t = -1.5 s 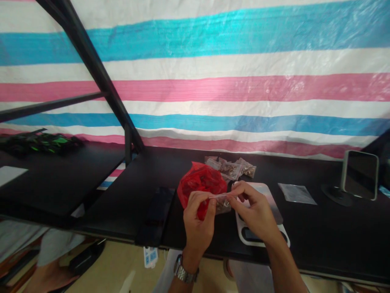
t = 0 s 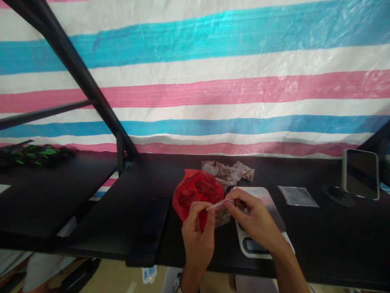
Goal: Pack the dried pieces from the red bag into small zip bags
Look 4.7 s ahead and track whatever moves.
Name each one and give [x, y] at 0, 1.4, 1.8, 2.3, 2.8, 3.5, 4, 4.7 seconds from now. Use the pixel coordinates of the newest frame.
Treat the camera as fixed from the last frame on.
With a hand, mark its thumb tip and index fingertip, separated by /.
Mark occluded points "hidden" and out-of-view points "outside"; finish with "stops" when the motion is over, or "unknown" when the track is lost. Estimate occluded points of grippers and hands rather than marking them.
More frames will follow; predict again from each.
small clear zip bag: [220, 212] [219, 212] [217, 211] [216, 211] [216, 211] [224, 212] [224, 213] [230, 172]
left hand: [211, 207]/[213, 210] [212, 205]/[214, 206] [210, 202]/[213, 205] [210, 203]/[212, 206] [210, 203]/[212, 206] [223, 207]/[225, 212] [221, 207]/[226, 210] [197, 208]/[205, 197]
right hand: [225, 201]/[223, 205] [221, 203]/[220, 206] [220, 201]/[218, 205] [219, 202]/[218, 206] [219, 202]/[216, 205] [226, 206]/[223, 210] [226, 208]/[227, 215] [239, 170]/[241, 171]

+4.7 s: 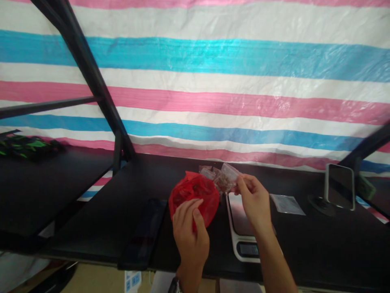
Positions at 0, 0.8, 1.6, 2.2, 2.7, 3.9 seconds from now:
red plastic bag: [195, 197] [195, 217] [205, 218] [199, 216] [199, 216] [207, 234]
left hand: [196, 210]/[204, 200] [180, 201]/[171, 187] [190, 221]/[188, 192] outside/[231, 266] outside [198, 267]/[216, 234]
right hand: [238, 175]/[238, 177] [213, 222]/[202, 232] [246, 198]/[235, 194] [317, 275]/[311, 276] outside [242, 249]/[220, 237]

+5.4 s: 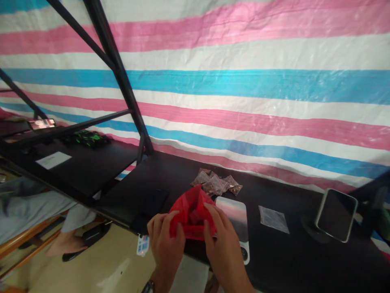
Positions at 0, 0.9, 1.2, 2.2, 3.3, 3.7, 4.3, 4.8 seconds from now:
red plastic bag: [194, 213] [184, 212] [181, 214] [179, 219] stops
small clear zip bag: [216, 185] [216, 185] [216, 185] [190, 243] [189, 255] [185, 231] [196, 210] [192, 214]
left hand: [171, 218]/[175, 214] [172, 223]/[179, 216] [167, 229]/[173, 220] [188, 255]/[188, 259] [179, 253]/[182, 261] [164, 224]/[170, 225] [168, 229]/[175, 219] [183, 208]/[187, 205]
right hand: [210, 220]/[202, 204] [195, 221]/[192, 217] [189, 219]/[188, 215] [171, 261]/[186, 263] [191, 260]/[193, 257] [189, 227]/[195, 217] [199, 206]/[196, 199] [198, 206]/[190, 200]

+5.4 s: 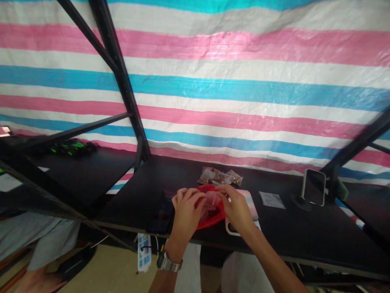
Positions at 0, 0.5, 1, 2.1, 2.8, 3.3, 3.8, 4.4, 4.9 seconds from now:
small clear zip bag: [211, 200] [241, 178] [264, 200] [271, 202] stops
small clear zip bag: hidden hidden hidden [260, 185] [260, 202] [237, 235] [221, 224] [212, 204] [206, 207]
left hand: [202, 198]/[205, 195] [184, 214]/[189, 205] [182, 233]/[190, 224] [204, 212]/[203, 209] [192, 182]/[187, 177] [236, 227]/[237, 237] [219, 217]/[220, 227] [203, 198]/[207, 202] [191, 207]/[199, 209]
right hand: [219, 192]/[213, 192] [251, 180]/[247, 178] [261, 188]/[258, 186] [269, 180]/[269, 183] [269, 191]/[267, 190] [231, 216]/[232, 211] [222, 223]/[222, 213] [218, 203]/[217, 204] [217, 200]/[215, 199]

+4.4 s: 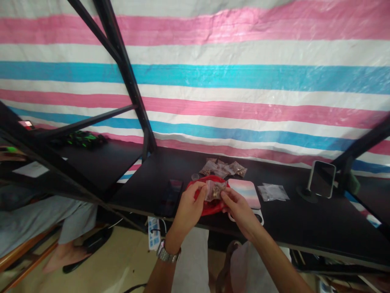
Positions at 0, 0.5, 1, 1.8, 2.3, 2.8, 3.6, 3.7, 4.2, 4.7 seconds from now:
red plastic bag: [208, 198] [208, 198] [208, 198] [208, 198] [208, 198] [208, 198] [208, 198] [208, 198] [212, 192] [213, 188]
small clear zip bag: [214, 191] [206, 196] [211, 192] [207, 193] [208, 193] [209, 192] [229, 176] [255, 171] [265, 190] [272, 190]
left hand: [205, 185]/[209, 190] [194, 194]/[202, 196] [195, 199]/[203, 197] [199, 198]/[201, 202] [202, 191]/[202, 187] [203, 188]/[208, 188] [196, 188]/[198, 185] [194, 189]/[198, 185] [194, 186]/[202, 183] [206, 191]/[213, 185]
right hand: [219, 190]/[219, 192] [219, 189]/[218, 188] [219, 183]/[217, 185] [211, 184]/[211, 186] [212, 187]/[210, 188] [214, 186]/[208, 182] [239, 176]/[238, 174] [260, 175]/[261, 170] [271, 191]/[264, 186] [228, 171]/[226, 170]

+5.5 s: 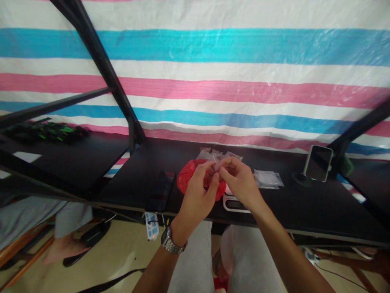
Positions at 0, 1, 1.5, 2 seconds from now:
small clear zip bag: [216, 167] [211, 172] [202, 172] [201, 176]
left hand: [217, 173]/[217, 165] [204, 171]/[204, 177] [195, 176]/[198, 179] [186, 182]/[191, 183]
right hand: [218, 168]/[219, 169] [219, 170]/[221, 174] [208, 163]/[205, 170] [207, 171]/[208, 172]

